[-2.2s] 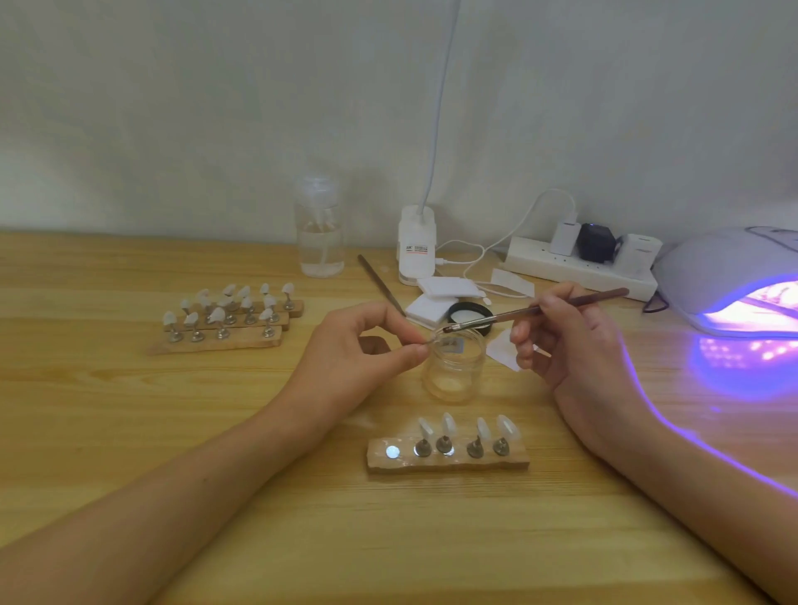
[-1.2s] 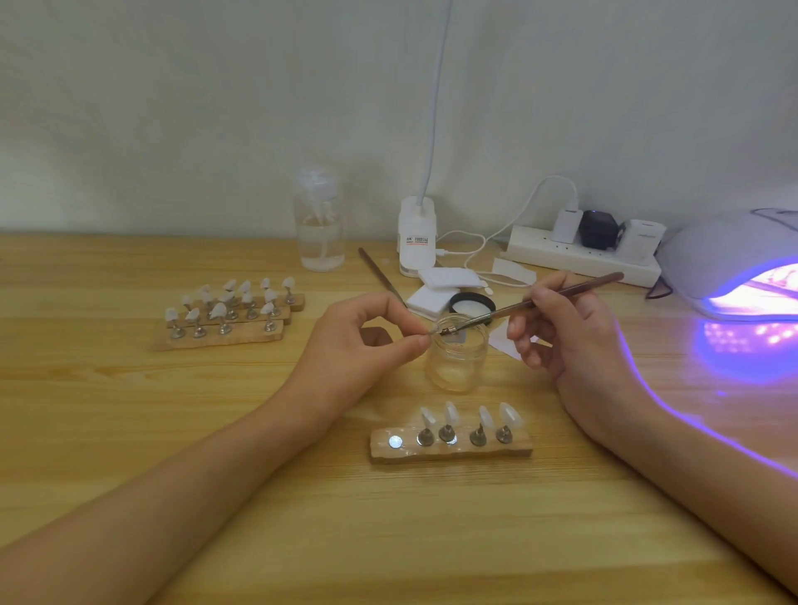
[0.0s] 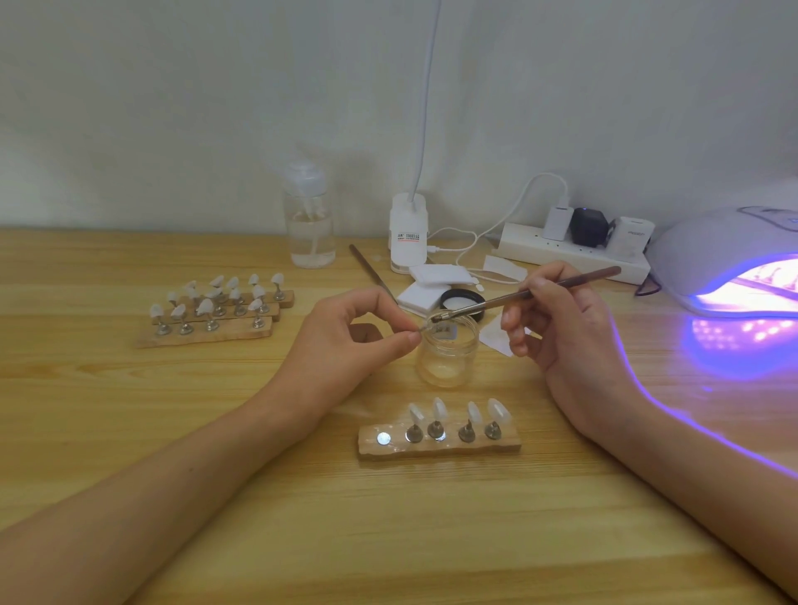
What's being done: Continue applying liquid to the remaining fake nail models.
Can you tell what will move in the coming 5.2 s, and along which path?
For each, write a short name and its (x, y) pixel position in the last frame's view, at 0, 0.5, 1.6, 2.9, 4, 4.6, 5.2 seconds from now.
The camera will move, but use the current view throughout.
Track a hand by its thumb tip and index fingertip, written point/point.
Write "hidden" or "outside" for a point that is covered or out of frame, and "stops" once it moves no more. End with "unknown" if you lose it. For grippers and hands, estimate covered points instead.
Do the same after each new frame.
brown-handled nail brush: (524, 294) (521, 299) (517, 297) (540, 294) (510, 287) (477, 306) (515, 281)
fake nail on metal stand: (424, 329) (423, 329) (422, 328) (378, 394) (383, 425) (369, 429) (369, 429)
small clear glass jar: (448, 352) (448, 352) (448, 352) (448, 352) (444, 349) (418, 344) (415, 348)
left hand: (421, 339)/(410, 338) (420, 338)/(408, 337) (417, 336)/(406, 335) (384, 404)/(381, 396) (386, 444)/(390, 428) (430, 447)/(422, 417) (413, 443)/(410, 419)
right hand: (526, 279)/(524, 292) (522, 280)/(521, 294) (518, 277)/(516, 293) (543, 277)/(538, 286) (496, 290)/(469, 285) (466, 316)/(441, 310) (514, 263)/(521, 278)

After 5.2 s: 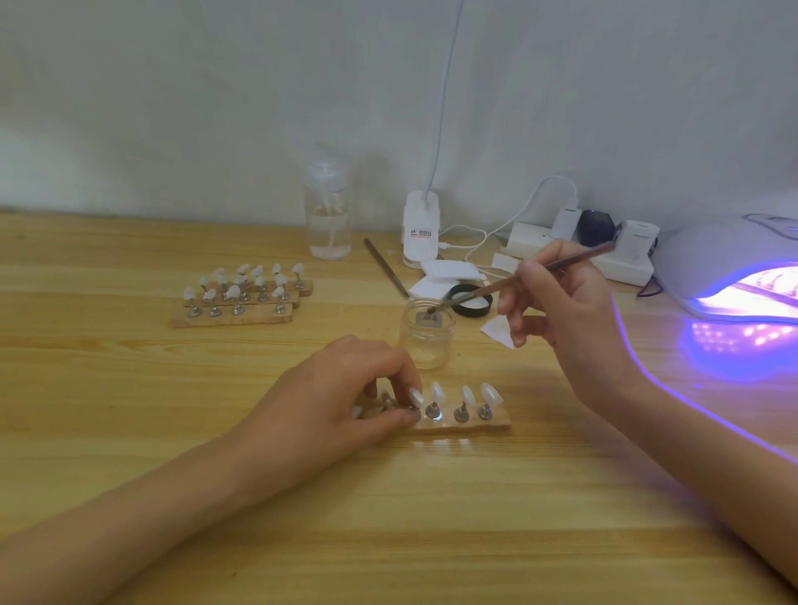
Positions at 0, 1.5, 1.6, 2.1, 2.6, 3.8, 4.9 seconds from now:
brown-handled nail brush: (520, 278) (504, 293) stops
fake nail on metal stand: (414, 405) (404, 314) stops
left hand: (421, 420)/(419, 399) (402, 319)/(398, 312) (402, 319)/(398, 312) (404, 320)/(400, 317) (404, 322)/(400, 318) (400, 321)/(396, 320) (403, 321)/(394, 322)
right hand: (519, 261)/(526, 276) (516, 278)/(517, 289) (511, 275)/(514, 289) (505, 275)/(506, 288) stops

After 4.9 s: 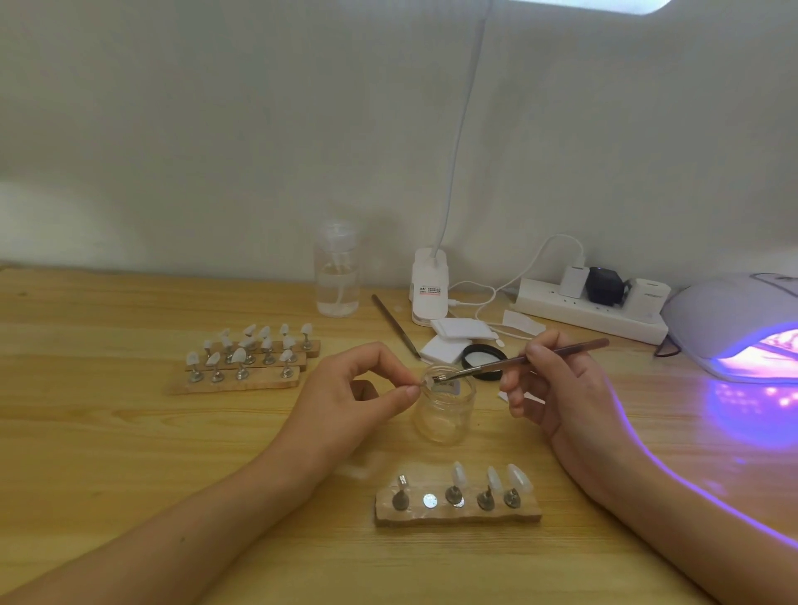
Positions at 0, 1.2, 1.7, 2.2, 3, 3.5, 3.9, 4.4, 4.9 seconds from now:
brown-handled nail brush: (520, 361) (522, 360) (517, 361) (578, 356) (511, 362) (516, 357) stops
right hand: (529, 345)/(525, 358) (530, 346)/(523, 359) (527, 348)/(520, 363) (576, 340)/(583, 361) (528, 344)/(523, 361) (532, 338)/(528, 359) stops

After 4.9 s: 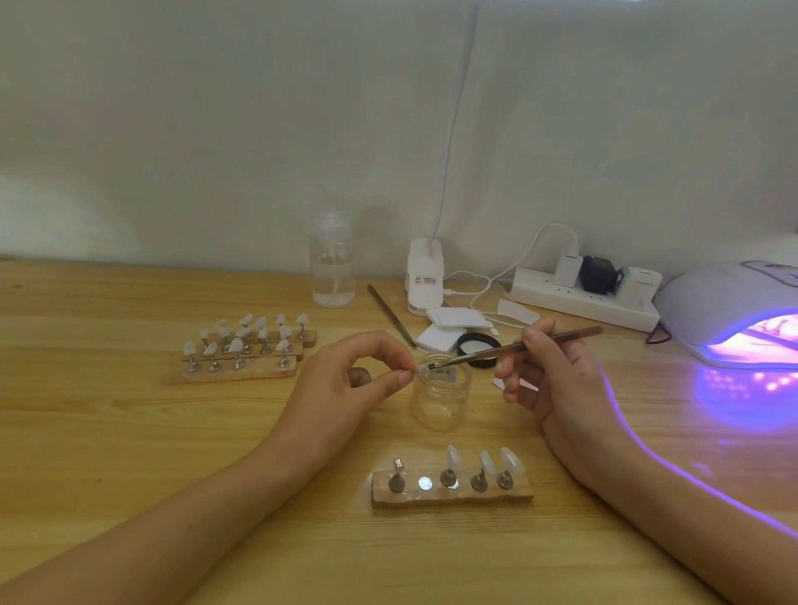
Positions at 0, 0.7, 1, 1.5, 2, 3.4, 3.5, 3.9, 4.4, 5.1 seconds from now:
brown-handled nail brush: (512, 348) (517, 341) (520, 341) (516, 347) (569, 347) (580, 360) (578, 360) (574, 359) (554, 339) (491, 347)
fake nail on metal stand: (420, 371) (419, 370) (421, 372) (420, 372) (422, 374) (447, 453) (444, 484) (426, 476) stops
left hand: (411, 373)/(416, 372) (413, 376)/(415, 375) (415, 375)/(414, 374) (419, 375)/(413, 378) (416, 377)/(412, 378) (452, 459)/(448, 450) (445, 489)/(446, 480) (428, 481)/(433, 481) (454, 481)/(447, 474) (449, 483)/(446, 481)
right hand: (528, 329)/(520, 343) (531, 324)/(524, 341) (533, 324)/(527, 341) (529, 327)/(521, 343) (574, 326)/(575, 348) (577, 349)/(582, 356) (575, 348)/(582, 357) (575, 348)/(579, 356) (554, 321)/(557, 338) (482, 331)/(490, 345)

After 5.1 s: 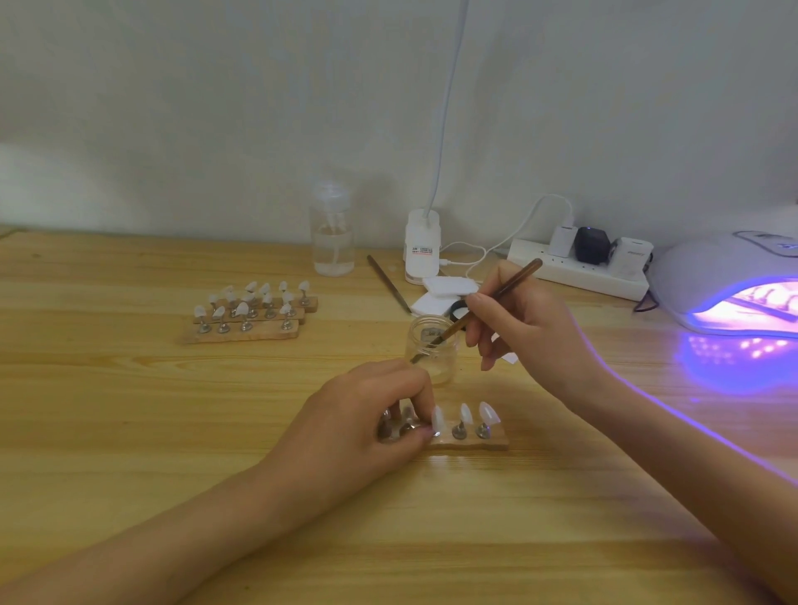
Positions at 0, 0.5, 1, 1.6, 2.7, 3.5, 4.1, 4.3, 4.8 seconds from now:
brown-handled nail brush: (478, 311) (513, 308) (511, 308) (501, 315) stops
fake nail on metal stand: (436, 425) (404, 344) (412, 327) (413, 335) stops
left hand: (433, 428)/(430, 426) (418, 354)/(401, 351) (408, 336)/(404, 330) (409, 341)/(401, 338) stops
right hand: (469, 296)/(476, 308) (523, 285)/(520, 303) (522, 290)/(515, 302) (513, 294)/(510, 310) stops

